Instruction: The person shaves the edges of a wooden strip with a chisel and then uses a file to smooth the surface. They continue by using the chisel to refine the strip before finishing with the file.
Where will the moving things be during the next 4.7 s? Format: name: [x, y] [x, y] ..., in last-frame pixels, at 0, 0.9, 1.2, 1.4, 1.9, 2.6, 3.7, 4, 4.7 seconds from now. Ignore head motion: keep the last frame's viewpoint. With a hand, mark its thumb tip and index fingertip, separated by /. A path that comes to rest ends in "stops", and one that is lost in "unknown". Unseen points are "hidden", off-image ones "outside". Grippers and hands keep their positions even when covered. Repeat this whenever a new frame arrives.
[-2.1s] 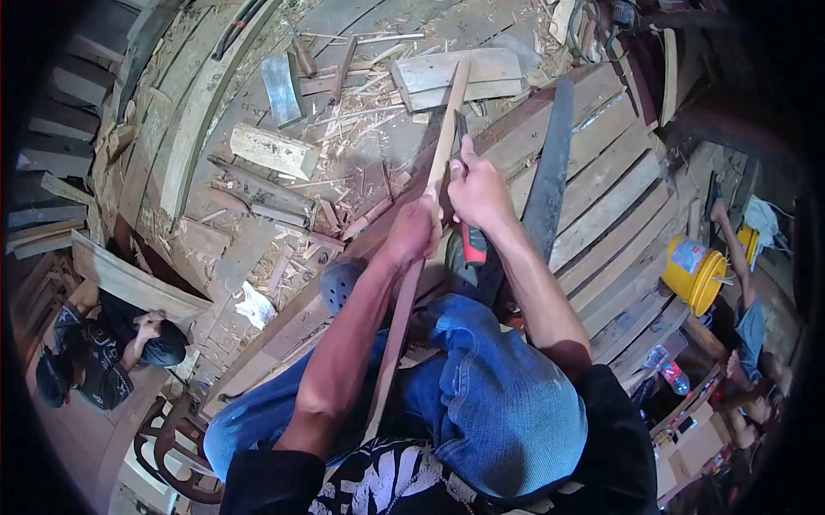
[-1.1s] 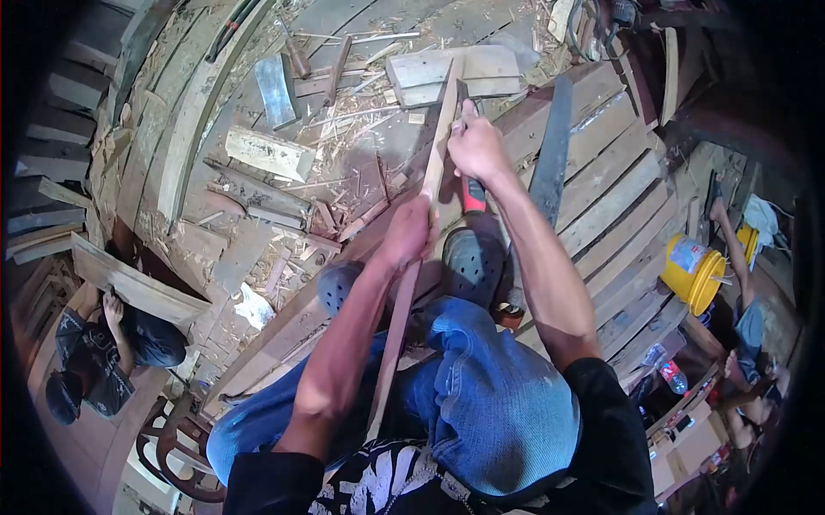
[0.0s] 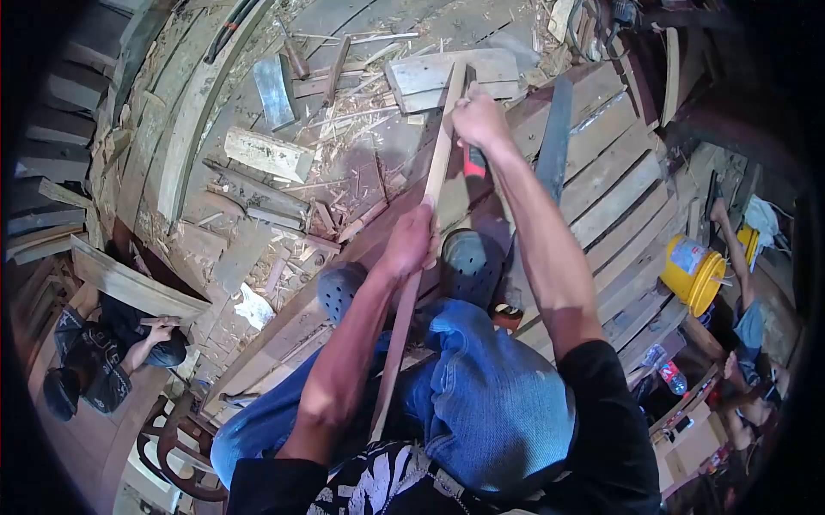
red-handled metal file: [473, 124] [473, 116] [476, 151] [475, 126] [491, 150] [476, 219] [460, 235] [449, 225] [461, 208]
left hand: [428, 199]/[438, 229] [432, 196]/[441, 230] [432, 194]/[442, 228] [433, 197]/[443, 231] [432, 199]/[448, 225] [436, 198]/[447, 229] [432, 189]/[445, 227] [425, 181]/[441, 208] [434, 204]/[447, 233]
right hand: [458, 113]/[463, 106] [462, 100]/[478, 79] [466, 129]/[473, 109] [465, 109]/[473, 95] [479, 131]/[488, 113] [467, 203]/[474, 175] [451, 220]/[461, 187] [441, 206]/[451, 177] [455, 188]/[471, 157]

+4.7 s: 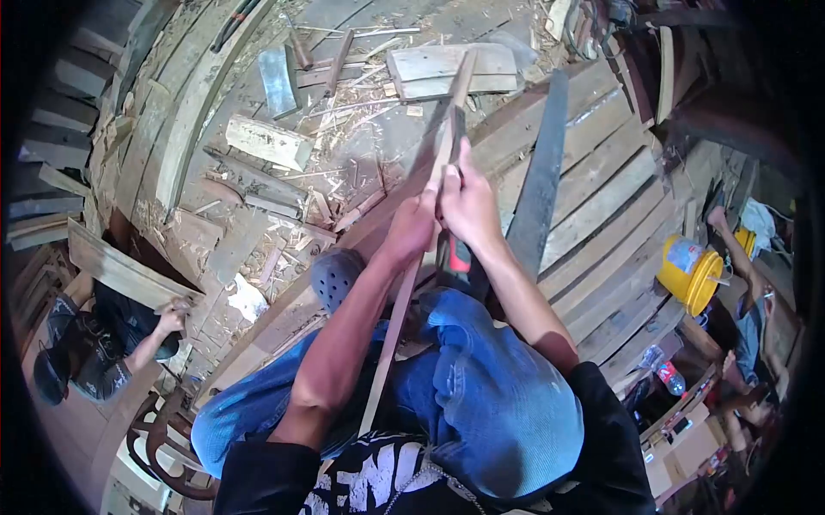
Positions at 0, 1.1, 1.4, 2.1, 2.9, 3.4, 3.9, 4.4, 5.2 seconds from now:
long thin wooden strip: [421, 229] [425, 227] [435, 240] [427, 239] [425, 235] [425, 236] [425, 239] [426, 237] [366, 170]
red-handled metal file: [459, 189] [461, 199] [473, 170] [473, 216] [462, 204] [466, 199] [466, 190] [477, 161] [490, 183]
left hand: [432, 185]/[444, 215] [433, 178]/[445, 208] [445, 207]/[452, 234] [436, 195]/[443, 229] [434, 188]/[445, 221] [435, 191]/[446, 225] [435, 193]/[444, 226] [431, 199]/[438, 226] [364, 78]/[390, 124]
right hand: [453, 168]/[469, 140] [454, 179]/[468, 154] [470, 150]/[480, 132] [464, 195]/[476, 165] [453, 184]/[467, 160] [459, 183]/[472, 160] [456, 172]/[469, 155] [469, 142]/[481, 126] [472, 167]/[493, 129]

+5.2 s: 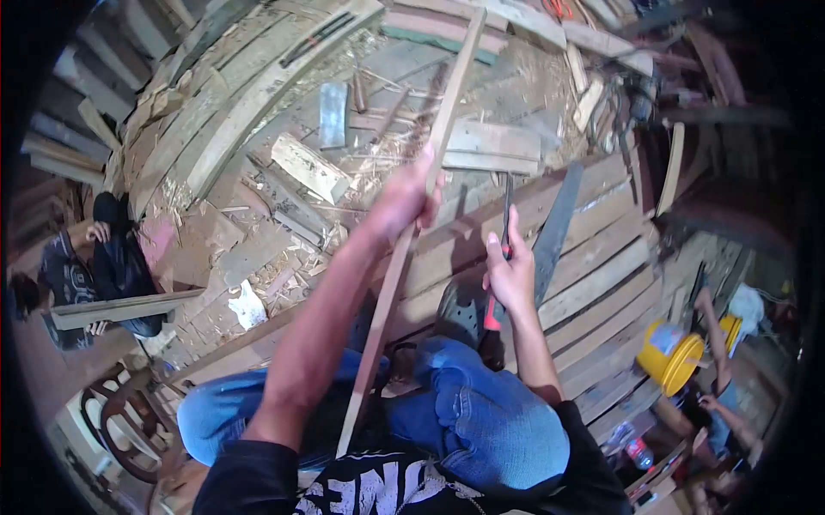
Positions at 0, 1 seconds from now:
long thin wooden strip: [411, 221] [404, 112]
red-handled metal file: [503, 252] [538, 137]
left hand: [428, 147]/[438, 188] outside/[456, 13]
right hand: [491, 237]/[514, 208] [512, 116]/[527, 88]

